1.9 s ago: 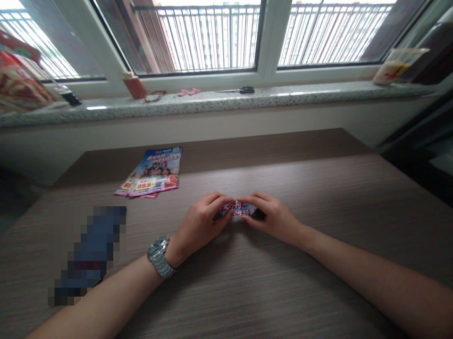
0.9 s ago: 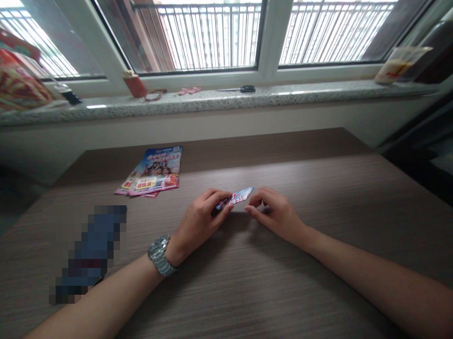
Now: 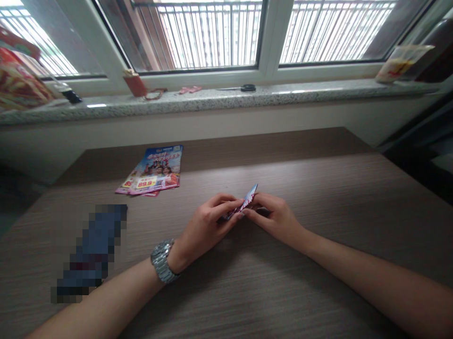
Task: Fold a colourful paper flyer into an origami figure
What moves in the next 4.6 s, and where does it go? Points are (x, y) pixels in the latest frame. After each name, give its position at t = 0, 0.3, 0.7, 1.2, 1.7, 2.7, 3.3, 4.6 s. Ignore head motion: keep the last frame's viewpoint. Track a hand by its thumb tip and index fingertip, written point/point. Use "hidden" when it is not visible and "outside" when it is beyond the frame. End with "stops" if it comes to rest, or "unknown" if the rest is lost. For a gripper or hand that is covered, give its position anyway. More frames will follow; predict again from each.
left hand: (240, 215)/(248, 204) (240, 215)/(247, 201) (241, 214)/(247, 200) (241, 214)/(248, 202) (237, 212)/(248, 200) (237, 215)/(246, 198) (236, 216)/(245, 199) (237, 218)/(241, 196)
right hand: (245, 211)/(244, 210) (244, 212)/(246, 211) (244, 212)/(244, 209) (245, 212)/(244, 206) (244, 212)/(244, 206) (247, 212)/(242, 199) stops

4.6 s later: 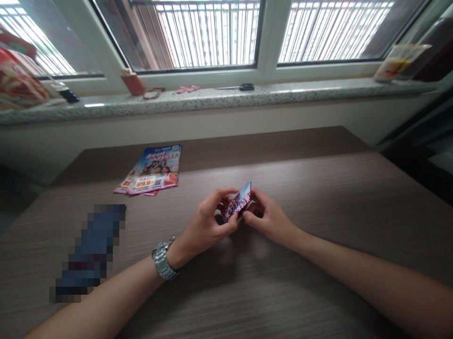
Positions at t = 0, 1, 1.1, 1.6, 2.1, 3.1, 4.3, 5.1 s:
folded paper origami boat: (238, 203) (240, 203) (240, 203) (238, 204) (238, 204) (237, 203) (237, 195) (242, 182)
left hand: (235, 217)/(239, 195) (238, 210)/(241, 193) (236, 206)/(240, 192) (235, 205)/(240, 193) (235, 205)/(238, 193) (229, 206)/(236, 196) (221, 195)/(224, 194) (217, 193)/(218, 184)
right hand: (243, 215)/(239, 201) (242, 215)/(240, 202) (243, 216)/(239, 203) (244, 217)/(238, 202) (244, 217)/(238, 201) (241, 211)/(240, 196) (252, 197)/(253, 191) (262, 186)/(260, 188)

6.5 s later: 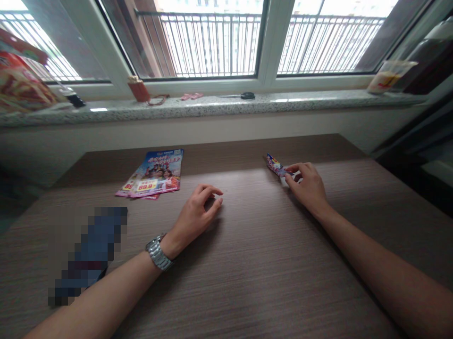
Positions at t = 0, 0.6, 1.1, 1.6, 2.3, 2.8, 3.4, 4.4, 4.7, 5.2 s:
colourful paper flyer: (161, 172) (161, 172) (161, 172) (161, 172) (159, 173) (166, 176) (200, 186) (235, 204) (235, 205) (246, 216)
left hand: (221, 199)/(224, 196) (224, 202)/(226, 203) (225, 203)/(227, 207) (224, 203)/(227, 207) (179, 189)/(181, 180) (178, 199)/(178, 186) (206, 218)/(214, 204) (237, 235)/(248, 219) (230, 203)/(227, 185) (240, 210)/(234, 187)
right hand: (288, 175)/(287, 172) (264, 197)/(260, 196) (251, 211)/(253, 214) (251, 212)/(253, 215) (251, 212)/(252, 215) (251, 212)/(253, 215) (251, 212)/(253, 215) (251, 213)/(241, 200) (253, 216)/(241, 203) (246, 210)/(241, 190)

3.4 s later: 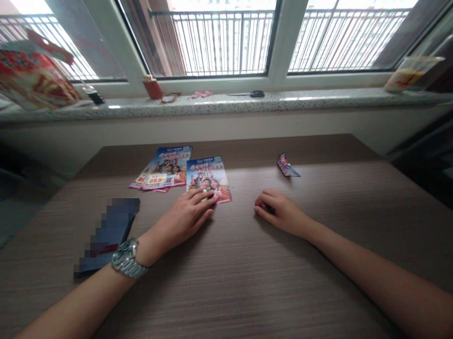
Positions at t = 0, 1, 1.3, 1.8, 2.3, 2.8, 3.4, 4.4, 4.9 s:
colourful paper flyer: (208, 181) (241, 199) (242, 201) (251, 211) (252, 213) (252, 212) (245, 205) stops
left hand: (212, 212)/(221, 199) (243, 229)/(254, 215) (236, 199)/(234, 182) (246, 206)/(240, 184) (248, 208)/(239, 183) (247, 208)/(239, 183) (239, 200)/(232, 178) (242, 209)/(240, 184) (241, 208)/(240, 184)
right hand: (257, 209)/(258, 212) (256, 210)/(247, 197) (258, 213)/(247, 200) (252, 206)/(247, 187) (250, 208)/(247, 185) (252, 206)/(249, 184) (254, 218)/(246, 196) (257, 229)/(245, 206) (257, 234)/(244, 207)

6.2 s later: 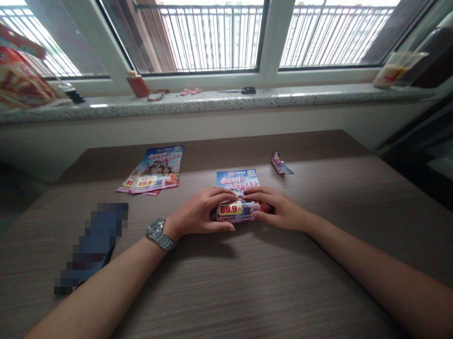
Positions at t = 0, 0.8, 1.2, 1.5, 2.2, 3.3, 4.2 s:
colourful paper flyer: (240, 198) (239, 194) (240, 192) (240, 196) (241, 199) (241, 206) (241, 208)
left hand: (235, 230)/(243, 201) (234, 214)/(234, 198) (228, 203)/(230, 202) (230, 201)/(234, 195) (232, 204)/(237, 195) (232, 205)/(233, 188) (230, 203)/(230, 191)
right hand: (254, 215)/(242, 200) (256, 210)/(246, 197) (257, 211)/(250, 195) (256, 199)/(254, 190) (255, 198)/(249, 188) (252, 204)/(249, 188) (252, 198)/(254, 192)

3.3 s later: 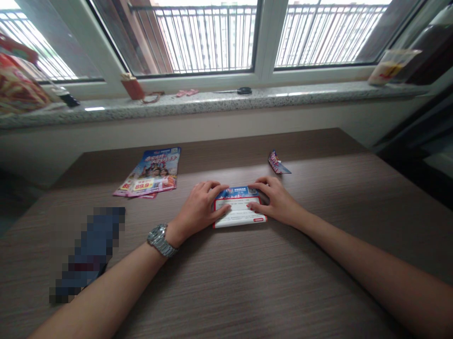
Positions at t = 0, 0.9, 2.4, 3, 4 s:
left hand: (230, 206)/(231, 189) (228, 204)/(227, 192) (225, 201)/(217, 197) stops

